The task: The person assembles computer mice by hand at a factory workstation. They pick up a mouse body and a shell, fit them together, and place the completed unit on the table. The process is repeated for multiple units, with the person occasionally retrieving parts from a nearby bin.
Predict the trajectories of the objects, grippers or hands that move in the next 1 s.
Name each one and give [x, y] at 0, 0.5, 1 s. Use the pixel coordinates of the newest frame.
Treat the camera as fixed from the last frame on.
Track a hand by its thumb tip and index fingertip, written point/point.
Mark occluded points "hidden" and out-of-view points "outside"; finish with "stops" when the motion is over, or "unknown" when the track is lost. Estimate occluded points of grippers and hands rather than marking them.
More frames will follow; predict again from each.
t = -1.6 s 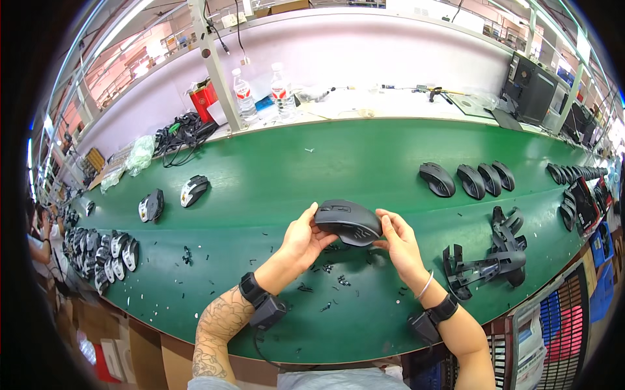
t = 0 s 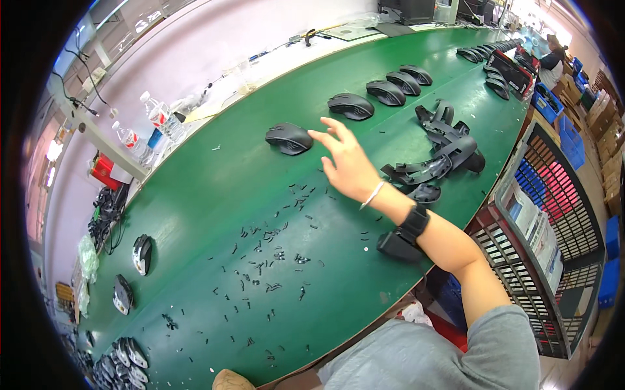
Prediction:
black plastic mouse shell: [422, 171] [405, 174] [406, 122]
right hand: [328, 159]/[314, 132] [419, 176]/[419, 170] [403, 128]/[407, 123]

